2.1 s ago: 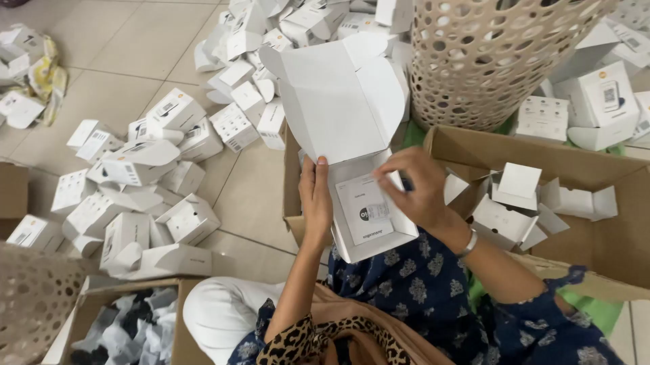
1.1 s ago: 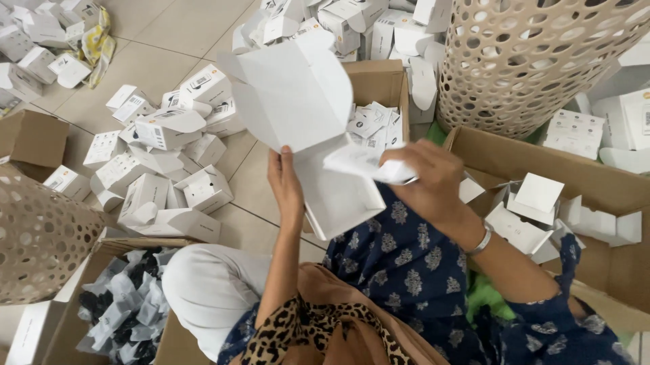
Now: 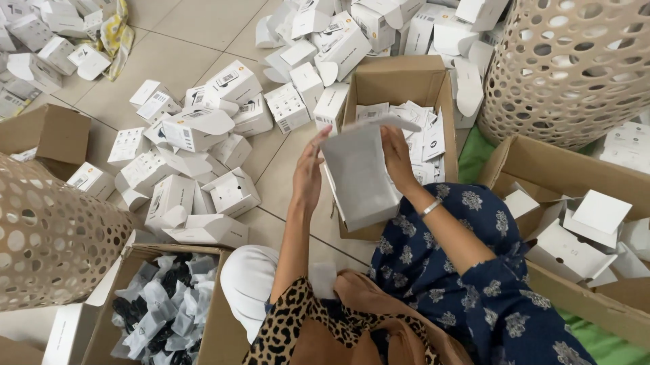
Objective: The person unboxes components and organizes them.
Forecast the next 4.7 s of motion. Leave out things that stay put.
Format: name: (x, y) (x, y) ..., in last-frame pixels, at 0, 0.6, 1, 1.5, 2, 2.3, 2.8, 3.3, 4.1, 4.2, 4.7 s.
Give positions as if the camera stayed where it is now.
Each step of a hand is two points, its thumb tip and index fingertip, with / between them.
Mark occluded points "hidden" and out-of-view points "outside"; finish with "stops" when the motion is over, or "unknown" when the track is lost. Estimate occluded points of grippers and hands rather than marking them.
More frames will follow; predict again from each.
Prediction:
white product box: (361, 174) (345, 210) (380, 132) (428, 25) stops
white product box: (330, 106) (330, 106) (330, 106) (345, 88) (336, 108) (301, 142) (342, 169) (359, 172) (350, 188) (347, 191) (348, 197)
left hand: (322, 157)/(327, 139) (322, 176)/(318, 175) (303, 157)/(297, 155) (350, 120)/(325, 102) (346, 142)/(318, 121) (294, 157)/(286, 164) (313, 177)/(313, 155) (335, 208)/(331, 161) (333, 183)/(330, 168) (328, 178)/(332, 172) (323, 180)/(332, 179)
right hand: (383, 130)/(373, 129) (368, 197)/(371, 178) outside/(426, 11) (348, 160)/(363, 131) (348, 160)/(361, 132) (350, 155)/(364, 133) (385, 149)/(377, 145) (376, 134)/(412, 144) (374, 71)/(371, 59) (359, 81)/(354, 64) (361, 219)/(344, 173)

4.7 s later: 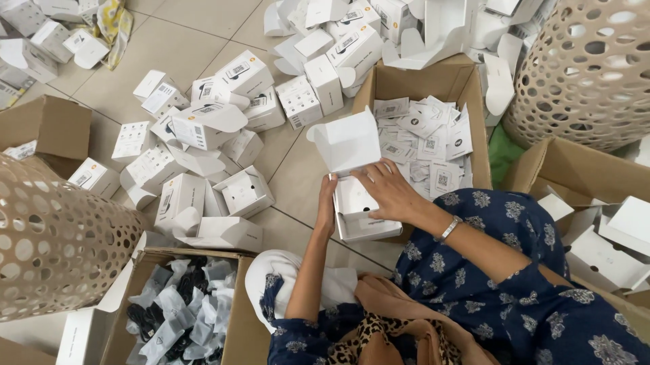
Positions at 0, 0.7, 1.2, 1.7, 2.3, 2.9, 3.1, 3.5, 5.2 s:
white product box: (364, 198) (443, 166) (476, 183) (373, 188) (148, 330) (197, 273) (204, 266) (232, 247) (451, 155)
folded white cardboard insert with hole: (361, 203) outside (608, 199) stops
black cable in translucent wrap: hidden (444, 162) (489, 180) (372, 183) (221, 243) hidden hidden hidden hidden
white cardboard inner tray: hidden (443, 182) (472, 204) (378, 211) (168, 322) (215, 271) (223, 264) (247, 246) hidden
left hand: (334, 177)/(342, 175) (401, 132)/(410, 125) (434, 147)/(418, 137) (325, 170)/(322, 166) outside (158, 296)/(158, 290) (162, 283)/(161, 274) (179, 255)/(184, 244) (407, 122)/(403, 114)
right hand: (373, 217)/(357, 171) (624, 175)/outside (505, 197)/(516, 177) (363, 191)/(367, 162) (215, 217)/(215, 216) (229, 227)/(223, 210) (235, 215)/(229, 203) (271, 197)/(266, 178) outside

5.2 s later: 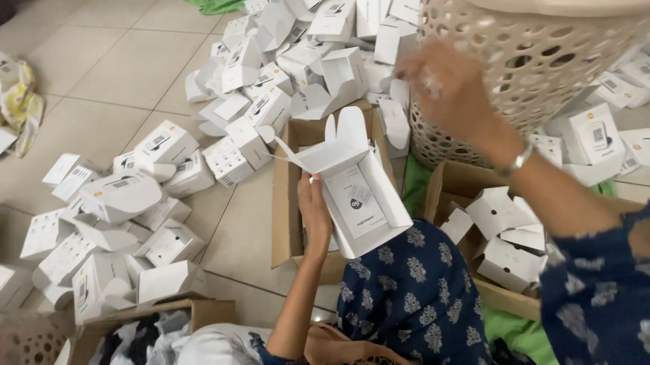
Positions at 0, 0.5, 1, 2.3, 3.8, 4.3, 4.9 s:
white product box: (357, 201) (324, 227) (317, 235) (305, 245) (313, 249) (330, 212) hidden
white Jio leaflet: (357, 203) (324, 239) (311, 237) (308, 256) hidden hidden hidden
left hand: (314, 177)/(313, 169) (287, 200)/(289, 195) (279, 211)/(282, 210) (264, 229)/(269, 230) (278, 229)/(276, 231) (251, 213)/(225, 206) (288, 181)/(271, 171)
right hand: (421, 71)/(414, 73) (336, 240)/(300, 203) (325, 244)/(320, 232) (323, 269)/(295, 238) (314, 228)/(316, 209) (323, 182)/(321, 180) (291, 156)/(316, 133)

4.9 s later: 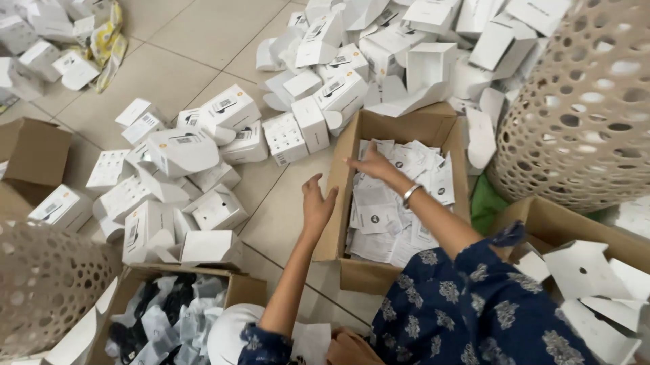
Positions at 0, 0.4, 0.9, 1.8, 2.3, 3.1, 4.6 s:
white product box: (310, 124) (312, 124) (312, 122) (344, 236) (345, 247) (352, 244) (355, 278)
left hand: (336, 189)/(319, 174) (322, 154)/(300, 137) (332, 130)/(299, 119) (361, 271)/(351, 230) (366, 281)/(344, 240) (320, 209)/(328, 218) (325, 249)/(333, 265)
right hand: (343, 161)/(375, 139) (347, 186)/(360, 165) (351, 184)/(363, 163) (380, 203)/(365, 210) (384, 211)/(364, 217) (381, 215)/(375, 209) (376, 301)/(351, 249)

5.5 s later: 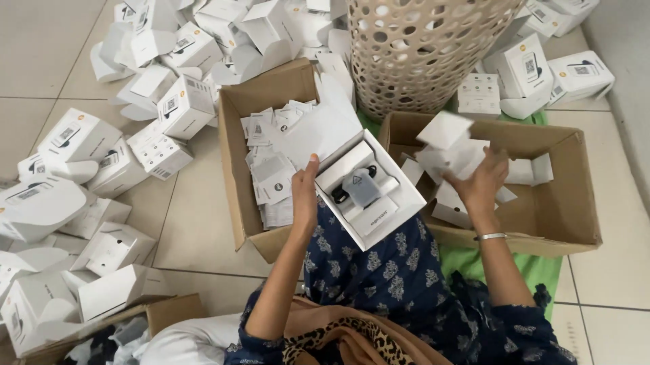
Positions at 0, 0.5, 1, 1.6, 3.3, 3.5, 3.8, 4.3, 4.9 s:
white product box: (366, 188) (325, 195) (257, 233) outside (311, 144) (306, 145) (283, 169) (273, 198) (260, 204)
black cable in translucent wrap: (359, 187) (326, 204) (254, 212) (115, 305) hidden hidden hidden hidden hidden
white cardboard inner tray: (369, 200) (317, 188) (260, 240) outside hidden hidden hidden hidden hidden
white Jio leaflet: hidden hidden hidden hidden (317, 157) (307, 158) (295, 182) (276, 221) (298, 126)
left hand: (312, 158)/(311, 184) (279, 172)/(289, 195) (198, 232)/(216, 254) outside (253, 127)/(271, 148) (248, 128)/(269, 149) (222, 155)/(240, 163) (214, 183)/(234, 199) (202, 194)/(221, 203)
right hand: (443, 167)/(492, 143) (324, 209)/(328, 184) (254, 231)/(255, 212) (114, 276)/(114, 279) unknown

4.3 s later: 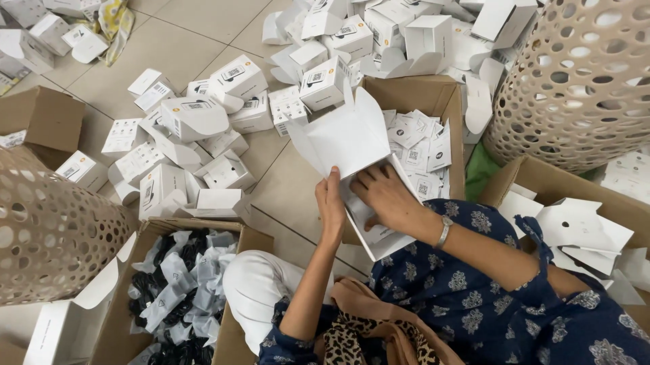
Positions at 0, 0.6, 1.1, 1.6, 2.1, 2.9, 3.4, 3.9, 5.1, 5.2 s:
white product box: (376, 203) (358, 203) (351, 211) (369, 200) (360, 216) (357, 197) (339, 226) hidden hidden hidden
white Jio leaflet: (374, 225) (446, 149) hidden hidden hidden hidden hidden hidden hidden hidden
left hand: (333, 169)/(340, 189) (315, 174)/(324, 187) (316, 185)/(306, 174) (341, 217)/(337, 156) (314, 193)/(336, 198) (316, 178)/(325, 183) (312, 179)/(310, 179) (300, 194)/(294, 191) (329, 96)/(321, 86) (328, 100)/(319, 84)
right hand: (370, 227)/(352, 186) (414, 149)/(432, 150) (370, 167)/(365, 159) (383, 168)/(379, 164) (371, 179)/(358, 172) (385, 149)/(357, 167) (357, 217)/(356, 194) outside (348, 151)/(361, 118) (349, 151)/(361, 118)

